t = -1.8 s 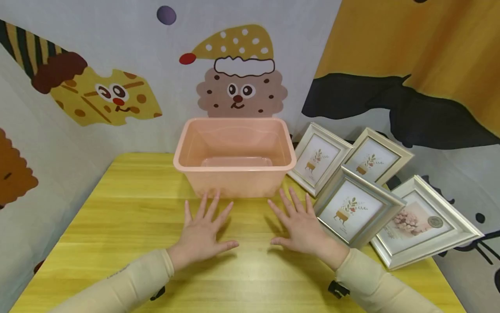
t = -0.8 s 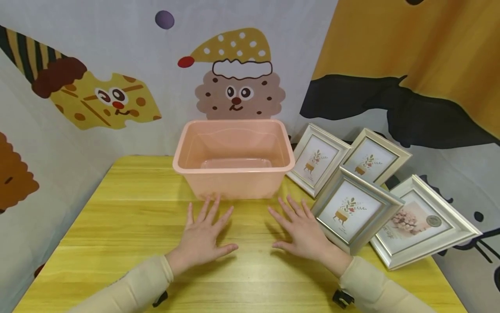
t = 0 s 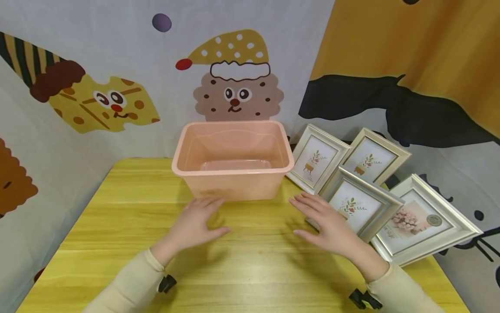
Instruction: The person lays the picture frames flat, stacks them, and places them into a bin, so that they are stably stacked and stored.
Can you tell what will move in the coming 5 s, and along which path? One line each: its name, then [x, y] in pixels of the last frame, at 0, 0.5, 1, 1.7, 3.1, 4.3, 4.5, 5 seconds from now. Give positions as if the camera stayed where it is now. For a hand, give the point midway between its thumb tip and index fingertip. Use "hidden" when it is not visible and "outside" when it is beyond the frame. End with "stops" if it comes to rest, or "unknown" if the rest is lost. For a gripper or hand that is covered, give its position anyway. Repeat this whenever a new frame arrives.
gray-silver picture frame with deer print: [351, 210] [351, 210] [351, 210] [351, 210] [335, 214] [323, 201] [323, 198] [323, 193]
left hand: [229, 214] [225, 211] [236, 212] [260, 215] [293, 206] [300, 206] [299, 209] [292, 209]
right hand: [293, 217] [322, 212] [368, 200] [394, 208] [380, 203] [363, 189] stops

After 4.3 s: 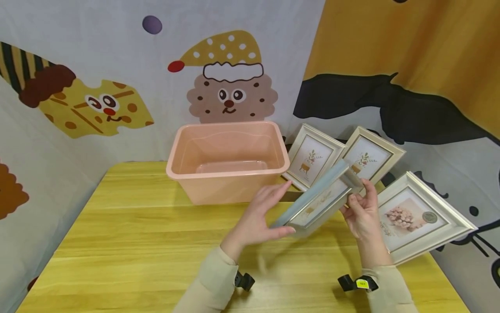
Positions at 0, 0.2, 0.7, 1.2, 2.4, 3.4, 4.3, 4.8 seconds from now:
gray-silver picture frame with deer print: [319, 201] [318, 198] [318, 193] [316, 193] [289, 204] [267, 216] [258, 223] [258, 224]
left hand: [295, 207] [294, 209] [287, 210] [279, 209] [250, 204] [230, 202] [223, 204] [225, 207]
right hand: [358, 188] [358, 188] [357, 188] [353, 190] [329, 203] [307, 214] [296, 222] [294, 223]

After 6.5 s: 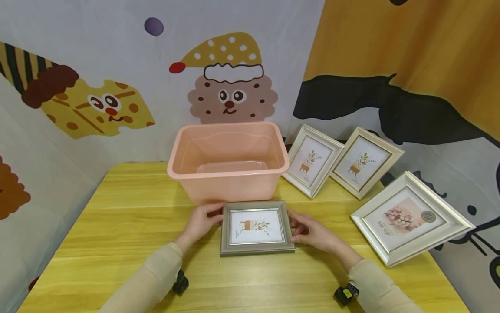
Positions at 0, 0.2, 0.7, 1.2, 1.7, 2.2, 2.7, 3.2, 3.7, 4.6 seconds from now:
left hand: [226, 211] [226, 211] [224, 210] [231, 213] [245, 216] [260, 217] [276, 219] [287, 226] [299, 226] [313, 229]
right hand: [291, 225] [292, 224] [303, 219] [314, 216] [337, 209] [368, 206] [401, 200] [453, 194] [468, 213] [451, 217]

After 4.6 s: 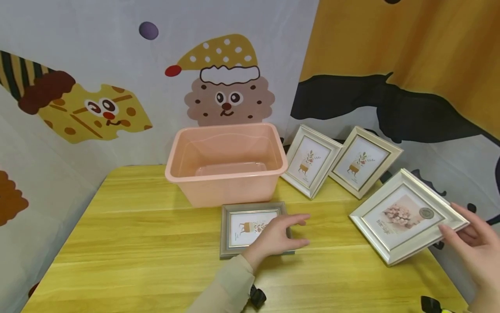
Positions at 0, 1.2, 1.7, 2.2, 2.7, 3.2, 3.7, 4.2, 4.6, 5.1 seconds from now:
white picture frame with pink flower print: [402, 216] [362, 204] [351, 209] [349, 211] [346, 203] [347, 193] [345, 192] [341, 192] [337, 191] [328, 192]
left hand: [312, 230] [318, 203] [317, 197] [318, 199] [312, 200] [309, 203] [303, 202] [299, 200] [298, 200] [291, 199]
right hand: [451, 216] [405, 195] [393, 195] [390, 194] [388, 190] [390, 187] [389, 189] [384, 189] [380, 190] [370, 191]

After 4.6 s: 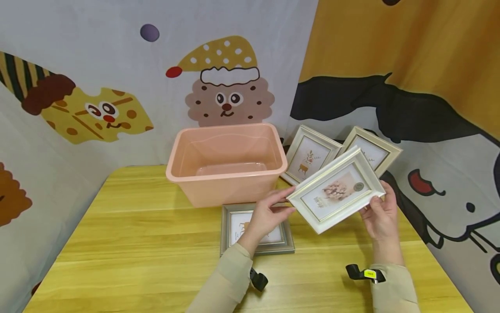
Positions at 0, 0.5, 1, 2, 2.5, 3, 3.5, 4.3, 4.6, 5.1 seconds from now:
white picture frame with pink flower print: [336, 190] [327, 191] [316, 201] [290, 212] [275, 219] [265, 221] [258, 223] stops
left hand: [297, 199] [290, 199] [280, 198] [253, 198] [238, 201] [229, 202] [225, 204] [224, 211] stops
right hand: [379, 190] [369, 190] [359, 193] [331, 204] [316, 213] [304, 218] [297, 221] stops

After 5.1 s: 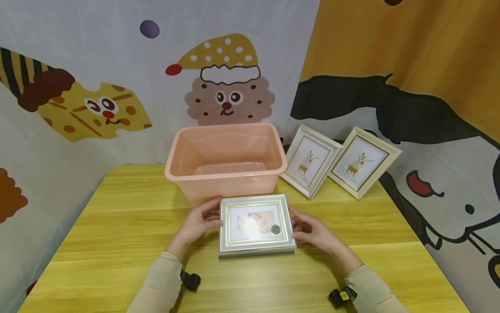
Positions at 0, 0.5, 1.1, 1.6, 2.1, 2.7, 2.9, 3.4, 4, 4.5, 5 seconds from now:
left hand: [224, 211] [223, 212] [224, 216] [222, 215] [220, 211] [229, 206] [234, 208] [252, 209] [273, 213] [281, 217] [285, 218]
right hand: [292, 221] [291, 223] [291, 222] [296, 220] [306, 211] [331, 192] [339, 184] [346, 167] [341, 152] [337, 149] [337, 150]

